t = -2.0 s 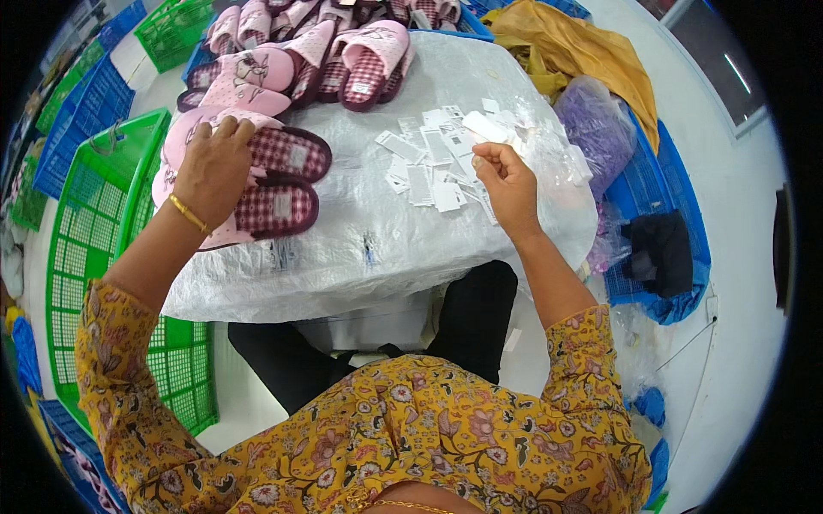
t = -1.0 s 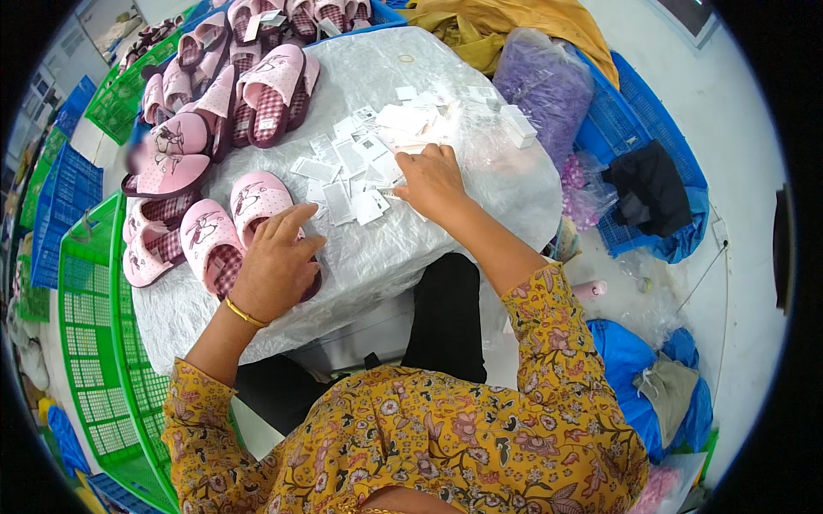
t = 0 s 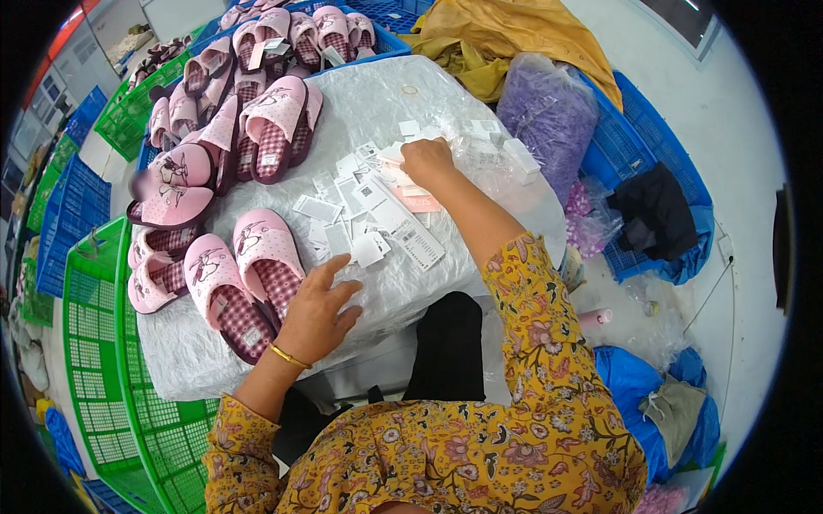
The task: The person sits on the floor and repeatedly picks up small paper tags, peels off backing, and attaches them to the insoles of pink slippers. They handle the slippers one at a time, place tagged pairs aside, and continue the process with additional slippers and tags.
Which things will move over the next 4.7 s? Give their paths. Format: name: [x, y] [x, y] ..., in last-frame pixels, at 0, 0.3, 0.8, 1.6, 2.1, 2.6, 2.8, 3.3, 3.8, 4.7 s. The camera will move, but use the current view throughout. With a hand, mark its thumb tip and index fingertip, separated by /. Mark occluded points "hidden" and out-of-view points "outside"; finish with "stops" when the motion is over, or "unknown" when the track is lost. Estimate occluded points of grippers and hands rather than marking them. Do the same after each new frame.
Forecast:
pink paper tag: hidden hidden [416, 159] [376, 276] [445, 192] [475, 196] [475, 204] [471, 205] [439, 284] [430, 302]
left hand: [355, 310]/[359, 286] [360, 313]/[363, 288] [359, 312]/[362, 289] [371, 283]/[374, 267] [444, 206]/[440, 207] [472, 199]/[470, 205] [471, 205]/[458, 216] [466, 214]/[462, 220] [431, 290]/[434, 291] [422, 315]/[422, 311]
right hand: [409, 162]/[409, 161] [411, 155]/[411, 161] [404, 149]/[408, 151] [381, 282]/[391, 274] [479, 278]/[477, 263] [472, 262]/[467, 256] [464, 269]/[463, 264] [472, 313]/[473, 302] [460, 283]/[464, 261] [451, 298]/[448, 288]

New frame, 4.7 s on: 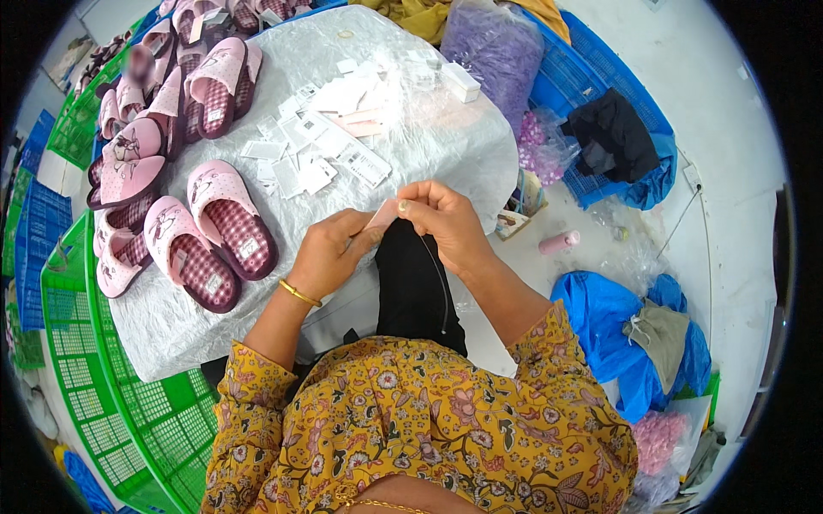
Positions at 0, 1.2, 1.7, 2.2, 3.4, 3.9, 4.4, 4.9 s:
tag string with white square seal: [438, 276] [388, 249] [388, 248] [384, 245] hidden hidden [344, 290] [353, 279]
white barcode tag: hidden hidden hidden [329, 194] [321, 279] [320, 273] [319, 272] [316, 263]
left hand: [376, 230]/[376, 227] [367, 183]/[349, 198] [352, 166]/[341, 181] [320, 189]/[319, 207] [319, 264]/[320, 251] [315, 260]/[315, 248] [315, 247]/[315, 246] [310, 244]/[307, 244]
right hand: [401, 207]/[398, 200] [398, 223]/[398, 222] [398, 224]/[399, 224] [392, 219]/[395, 218] [330, 246]/[328, 236] [329, 250]/[330, 240] [330, 239]/[333, 233] [337, 241]/[338, 230]

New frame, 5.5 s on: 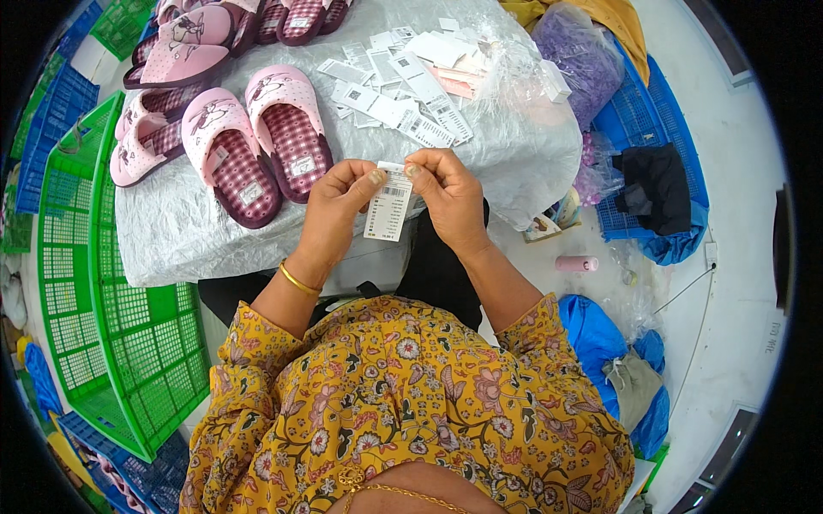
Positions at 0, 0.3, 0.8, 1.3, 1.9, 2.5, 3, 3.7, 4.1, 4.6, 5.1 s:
tag string with white square seal: [409, 232] [409, 233] [409, 234] [410, 227] [406, 211] [414, 225] [404, 205] [401, 207] hidden hidden hidden
white barcode tag: [388, 203] [382, 212] [382, 204] [391, 190] [394, 191] [394, 196] [395, 196] [397, 199] [389, 225] [390, 224] [391, 212]
left hand: [377, 176]/[380, 177] [372, 179]/[375, 181] [373, 184]/[374, 185] [379, 199]/[380, 190] [384, 197]/[383, 190] [385, 210]/[392, 197] [384, 203]/[383, 198] [384, 208]/[386, 199] [375, 195]/[379, 193] [378, 198]/[379, 195] [383, 217]/[382, 211]
right hand: [408, 171]/[408, 164] [400, 181]/[401, 171] [398, 196]/[399, 169] [398, 207]/[394, 181] [400, 204]/[395, 183] [406, 206]/[399, 186] [403, 211]/[407, 190] [404, 218]/[407, 192] [403, 208]/[409, 198] [407, 208]/[412, 202] [399, 216]/[397, 197]

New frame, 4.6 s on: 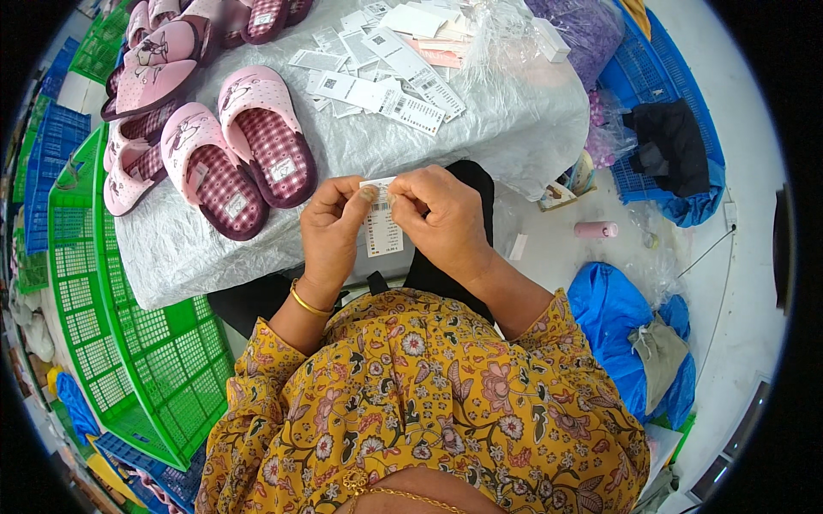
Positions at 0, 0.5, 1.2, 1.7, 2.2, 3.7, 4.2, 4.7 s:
white barcode tag: [382, 218] [382, 205] [385, 203] [398, 191] [415, 189] [385, 184] [397, 161] [408, 141]
narrow white paper tag: [316, 60] [316, 60] [316, 60] [321, 72] [297, 51] [374, 166] [402, 115] hidden
small white symbol label: hidden hidden hidden hidden hidden hidden outside [374, 15]
left hand: [366, 191]/[368, 188] [374, 212]/[371, 205] [380, 179]/[375, 176] [303, 72]/[285, 62] [280, 35]/[275, 34] [362, 163]/[368, 160] [389, 98]/[387, 98] [358, 32]/[343, 30]
right hand: [398, 199]/[402, 192] [392, 208]/[387, 188] [392, 187]/[393, 171] [406, 164]/[410, 156] [405, 154]/[409, 137] [377, 171]/[381, 156] [399, 132]/[403, 123] [428, 144]/[429, 139]

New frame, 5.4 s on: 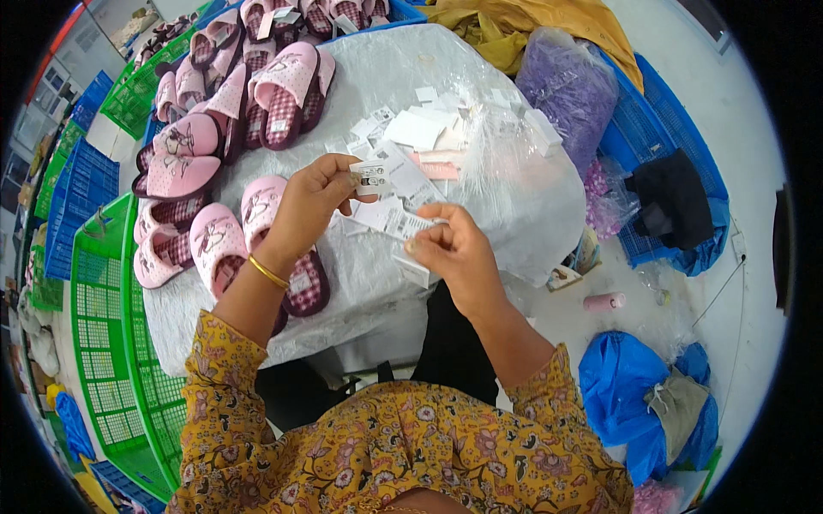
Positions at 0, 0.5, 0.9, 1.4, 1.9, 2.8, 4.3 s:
white barcode tag: [413, 269] [387, 278] [385, 281] [388, 280] [400, 271] hidden [325, 342]
small white symbol label: [370, 177] [383, 222] [382, 224] [389, 231] [389, 221] hidden hidden
small white symbol label: hidden [358, 210] [352, 213] [360, 234] [354, 210] hidden hidden
left hand: [356, 175]/[364, 170] [362, 220]/[358, 204] [362, 224]/[350, 206] [369, 245]/[357, 229] [368, 221]/[360, 191] [336, 308]/[331, 300] [274, 255]/[277, 246]
right hand: [410, 246]/[416, 223] [389, 245]/[394, 222] [387, 250]/[386, 229] [393, 250]/[391, 234] [396, 255]/[397, 244] [359, 314]/[358, 303] [297, 267]/[300, 249]

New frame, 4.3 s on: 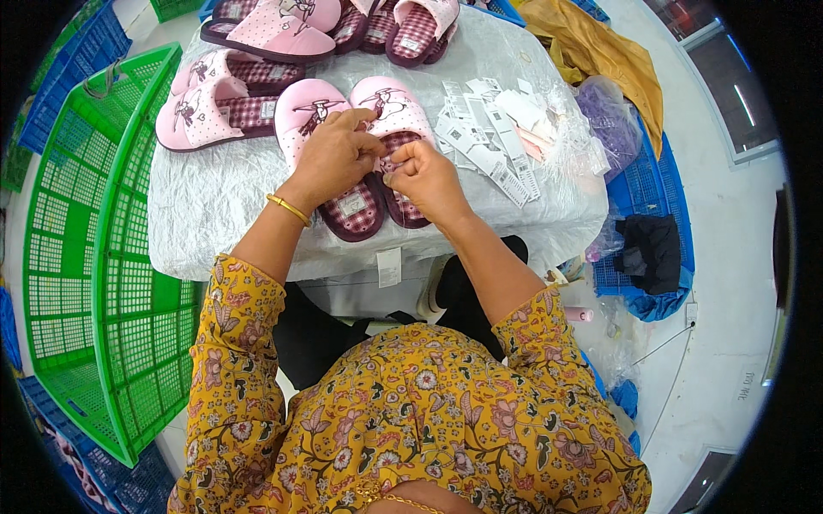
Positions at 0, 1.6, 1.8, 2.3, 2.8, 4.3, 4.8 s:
left hand: [369, 158]/[377, 150] [376, 142]/[379, 136] [380, 137]/[382, 131] [333, 166]/[340, 154] [334, 167]/[344, 155] [328, 157]/[338, 145] [329, 138]/[324, 130]
right hand: [387, 179]/[395, 164] [388, 163]/[394, 151] [388, 146]/[388, 141] [383, 147]/[378, 150] [361, 177]/[366, 161] [362, 177]/[369, 164] [389, 252]/[391, 244]

